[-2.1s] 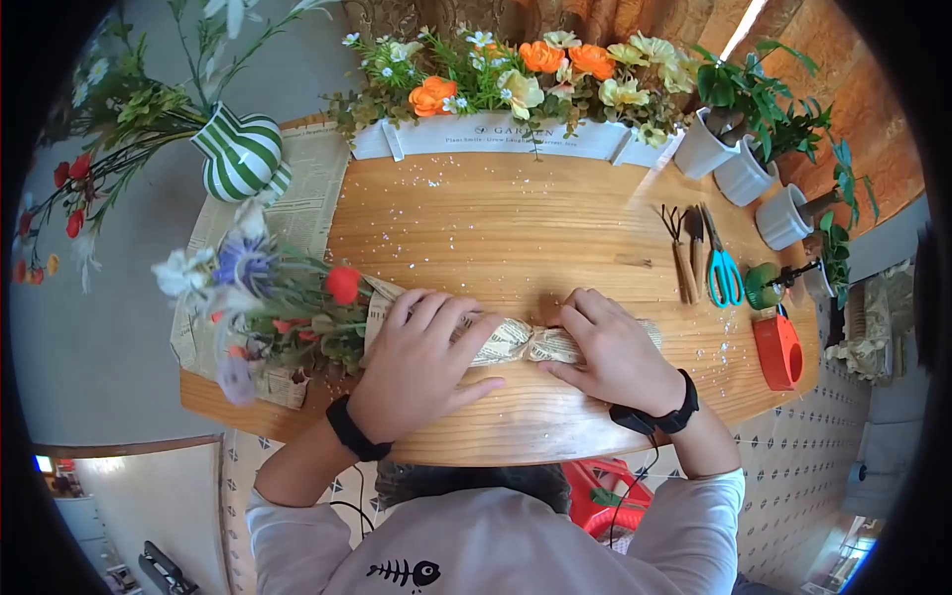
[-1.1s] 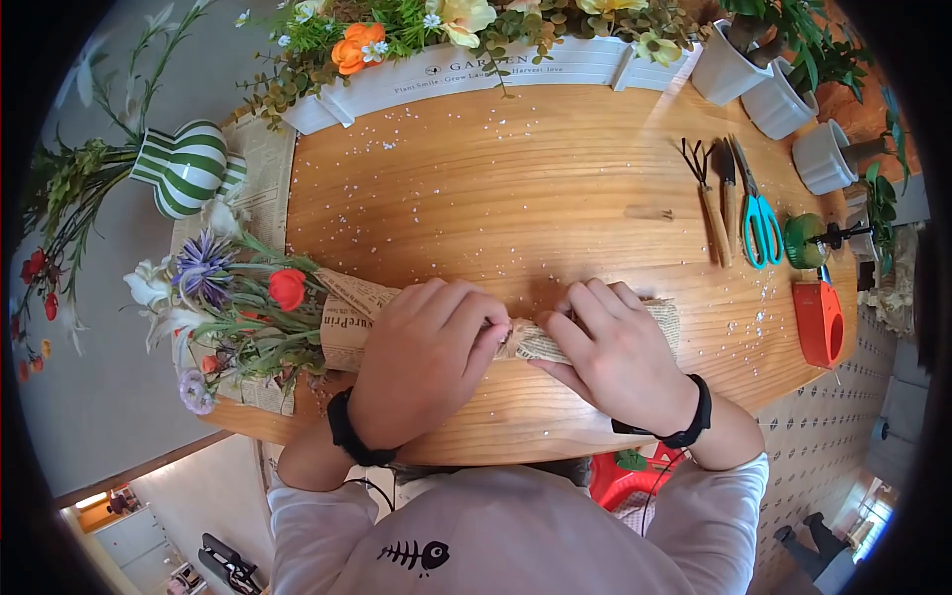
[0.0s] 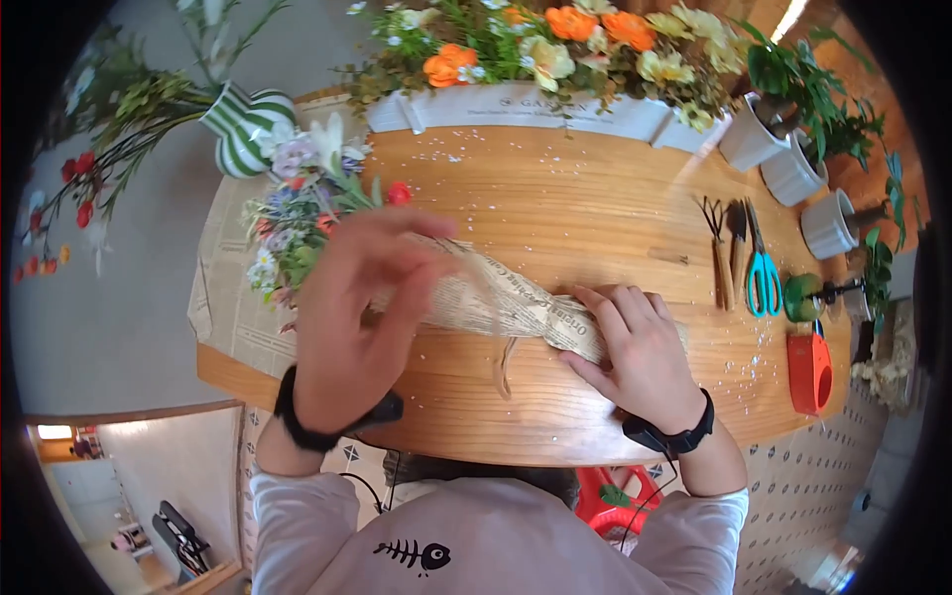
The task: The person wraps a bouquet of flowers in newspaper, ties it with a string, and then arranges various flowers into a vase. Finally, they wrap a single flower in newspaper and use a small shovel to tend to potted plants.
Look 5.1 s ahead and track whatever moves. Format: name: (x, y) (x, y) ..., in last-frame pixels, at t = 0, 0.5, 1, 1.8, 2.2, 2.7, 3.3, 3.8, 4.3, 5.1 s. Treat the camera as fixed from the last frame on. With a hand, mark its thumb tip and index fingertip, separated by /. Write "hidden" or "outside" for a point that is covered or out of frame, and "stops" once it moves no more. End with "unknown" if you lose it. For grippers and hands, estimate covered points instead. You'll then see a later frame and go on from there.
mixed flower bouquet: (309, 241) (313, 251) (318, 250) (322, 276) (310, 302) (317, 293) (321, 297) (302, 289) (298, 293) (312, 292)
crumpled newspaper sheet: (513, 305) (551, 329) (519, 312) (487, 314) (475, 306) (467, 279) (491, 273) (454, 250) (470, 258) (499, 255)
tan raffia string: (513, 315) (713, 247) (693, 220) (676, 269) stops
pink orchid stem with green buds: hidden hidden hidden hidden hidden hidden (330, 241) (287, 243) (283, 278) (288, 327)
white daisy stem with leaves: (290, 268) (284, 274) (290, 270) hidden hidden hidden hidden hidden hidden (271, 271)
long-stemmed white flower: hidden hidden hidden (205, 204) (186, 295) hidden hidden hidden hidden hidden
left hand: (414, 260)/(412, 242) (687, 188)/(668, 177) (470, 293)/(472, 266) (468, 347)/(462, 296) (462, 352)/(462, 340) (448, 348)/(448, 323) (467, 363)/(477, 316) (459, 331)/(474, 309) (433, 331)/(444, 302) (458, 362)/(452, 343)
right hand: (571, 357)/(583, 293) (587, 373)/(613, 263) (707, 246)/(753, 213) (548, 310)/(560, 283) (515, 386)/(520, 332) (515, 365)/(508, 320) (511, 378)/(530, 331) (511, 375)/(526, 324) (545, 362)/(535, 337) (530, 385)/(539, 322)

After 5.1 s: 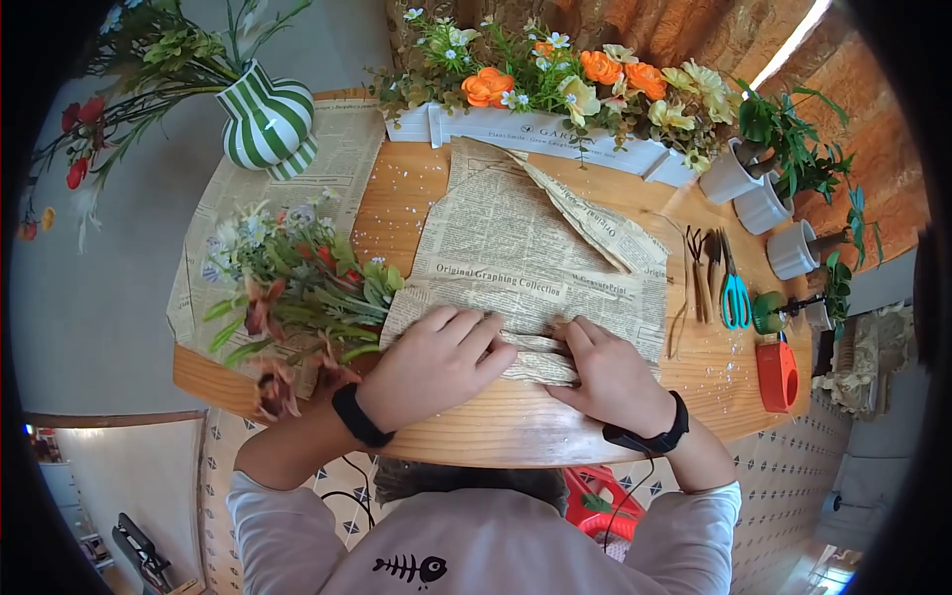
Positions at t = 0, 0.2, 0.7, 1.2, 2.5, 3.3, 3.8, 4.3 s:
mixed flower bouquet: (335, 295) (331, 305) (359, 342) (349, 317) (358, 269) (475, 150) (485, 159) (459, 196)
crumpled newspaper sheet: (533, 268) (529, 269) (525, 279) (523, 272) (518, 326) stops
pink orchid stem with green buds: (305, 330) (306, 347) (316, 405) (305, 384) (288, 367) (251, 394) (145, 473) hidden
white daisy stem with leaves: (290, 268) (283, 279) (301, 354) (310, 308) (330, 241) (463, 90) (477, 89) (454, 145)
long-stemmed white flower: hidden hidden (255, 241) (261, 212) hidden hidden hidden hidden
left hand: (487, 367)/(484, 349) (503, 385)/(506, 349) (483, 413)/(496, 401) (473, 402)/(481, 402) (453, 362)/(457, 346) (482, 398)/(500, 331) (406, 445)/(408, 418) unknown
right hand: (549, 389)/(558, 331) (543, 389)/(560, 337) (555, 383)/(562, 356) (520, 390)/(541, 353) (530, 374)/(538, 343) (561, 365)/(565, 361) (595, 353)/(599, 354) (584, 363)/(599, 364)

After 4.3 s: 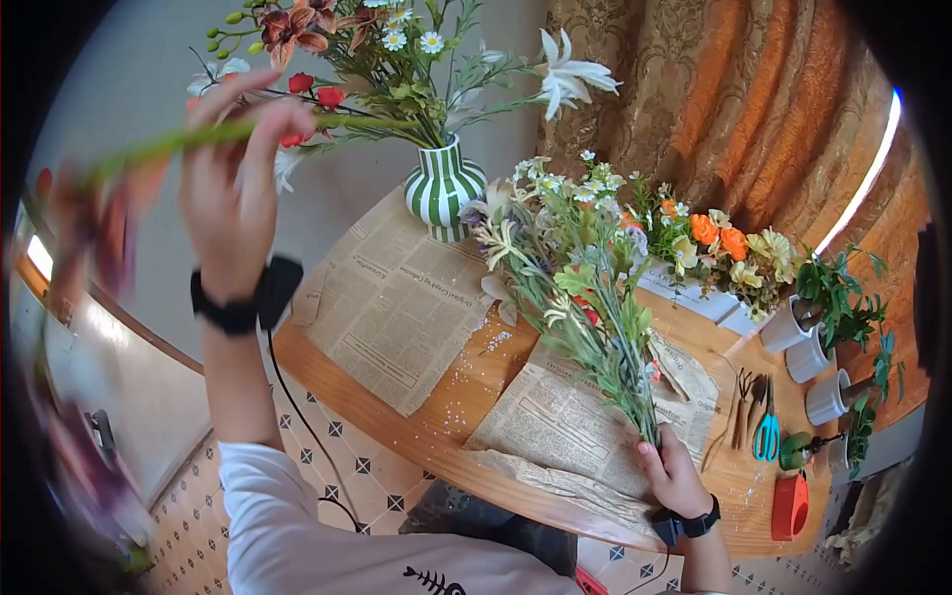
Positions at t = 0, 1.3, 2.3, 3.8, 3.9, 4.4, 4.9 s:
mixed flower bouquet: (588, 305) (577, 310) (566, 322) (571, 342) (558, 335) (548, 351) (549, 354)
pink orchid stem with green buds: (141, 156) outside (406, 4) (435, 53) stops
white daisy stem with leaves: (595, 268) (573, 283) (558, 297) (563, 297) (541, 295) (524, 318) (540, 335)
left hand: (275, 113)/(269, 74) (449, 2)/(433, 1) (432, 7)/(424, 5) (513, 325)/(531, 309) (559, 422)/(582, 414) (580, 471)/(595, 456) (566, 455)/(587, 444)
right hand: (641, 448)/(650, 453) (635, 458)/(644, 455) (632, 463)/(642, 455) (634, 461)/(640, 453) (630, 459)/(639, 448) (621, 459)/(628, 437) (621, 458)/(616, 462)

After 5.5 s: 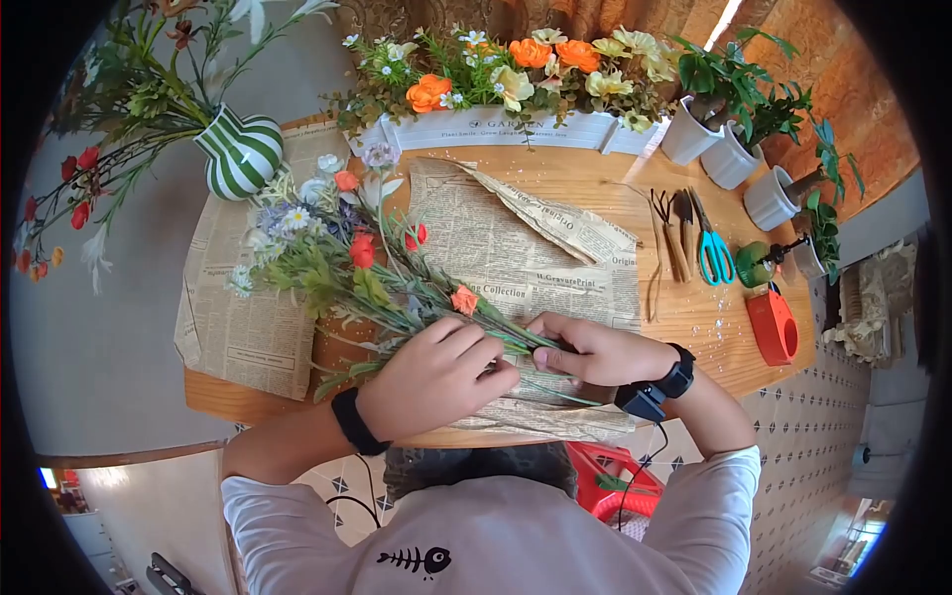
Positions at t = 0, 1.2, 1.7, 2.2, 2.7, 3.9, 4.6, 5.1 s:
mixed flower bouquet: (394, 280) (390, 281) (388, 285) (388, 285) (388, 284) (391, 281) (375, 278) (375, 280)
white daisy stem with leaves: (342, 283) (57, 384) hidden hidden hidden (64, 148) stops
pale lilac flower stem: (384, 201) (315, 262) (301, 276) (305, 266) (306, 266) (309, 268) (285, 298) (266, 342)
long-stemmed white flower: (324, 181) (310, 181) (305, 183) (307, 180) (308, 180) (311, 180) (303, 178) (300, 179)
left hand: (483, 384)/(492, 375) (302, 381)/(324, 350) (74, 249)/(76, 201) (88, 155)/(94, 133) (148, 113)/(148, 114) (192, 153)/(189, 137) (464, 399)/(470, 385) (454, 390)/(460, 381)
right hand: (534, 358)/(529, 352) (539, 381)/(534, 355) (536, 385)/(532, 360) (536, 385)/(534, 358) (536, 386)/(531, 358) (537, 372)/(535, 359) (520, 368)/(518, 362) (523, 363)/(528, 363)

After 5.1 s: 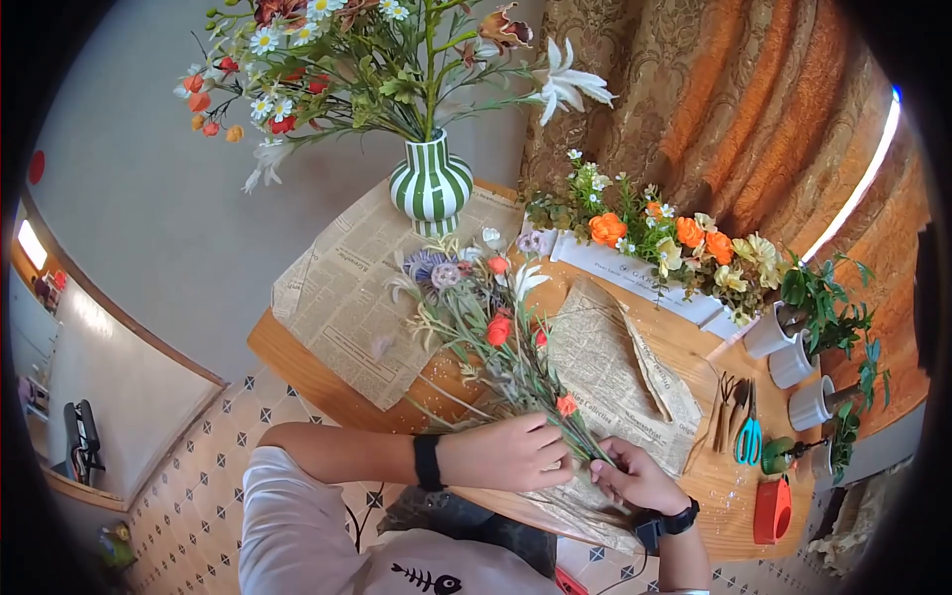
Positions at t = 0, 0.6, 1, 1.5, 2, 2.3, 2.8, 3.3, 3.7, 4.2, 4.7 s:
pale lilac flower stem: (473, 364) (227, 156) outside (437, 29) (433, 63) (438, 77) (447, 111) stops
left hand: (544, 464)/(554, 459) (366, 195)/(421, 167) (402, 72)/(435, 54) (431, 111)/(429, 111) (442, 145)/(442, 143) (449, 148)/(450, 146) (568, 460)/(575, 451) (512, 454)/(545, 440) (561, 551)/(582, 532) (581, 466)/(597, 453) (583, 468)/(594, 460)

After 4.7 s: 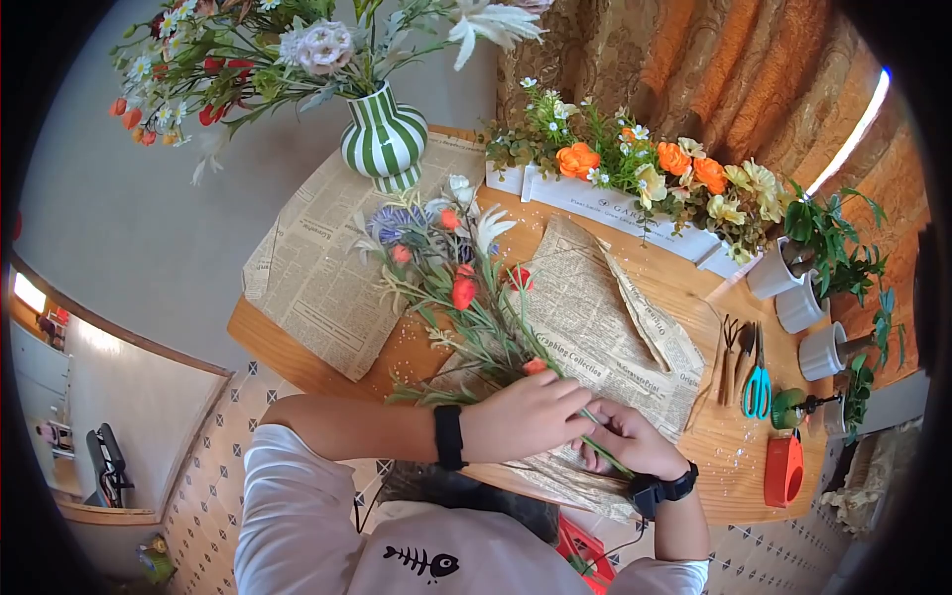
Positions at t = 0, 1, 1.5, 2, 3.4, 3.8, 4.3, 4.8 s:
mixed flower bouquet: (479, 320) (479, 324) (478, 306) (382, 300) (374, 307) stops
long-stemmed white flower: (461, 193) (467, 195) (424, 232) (380, 274) (423, 207) (537, 194) (536, 87) (816, 229)
left hand: (564, 432)/(576, 423) (543, 417)/(561, 407) (510, 482)/(522, 447) (475, 381)/(496, 354) (380, 310)/(401, 274) (351, 294)/(377, 272) (485, 338)/(492, 204) (372, 337)/(382, 270)
right hand: (587, 426)/(575, 424) (591, 422)/(576, 419) (586, 431)/(580, 403) (489, 408)/(486, 372) (572, 289)/(573, 279) (668, 331)/(671, 324) (600, 347)/(605, 338) (525, 210)/(525, 195)

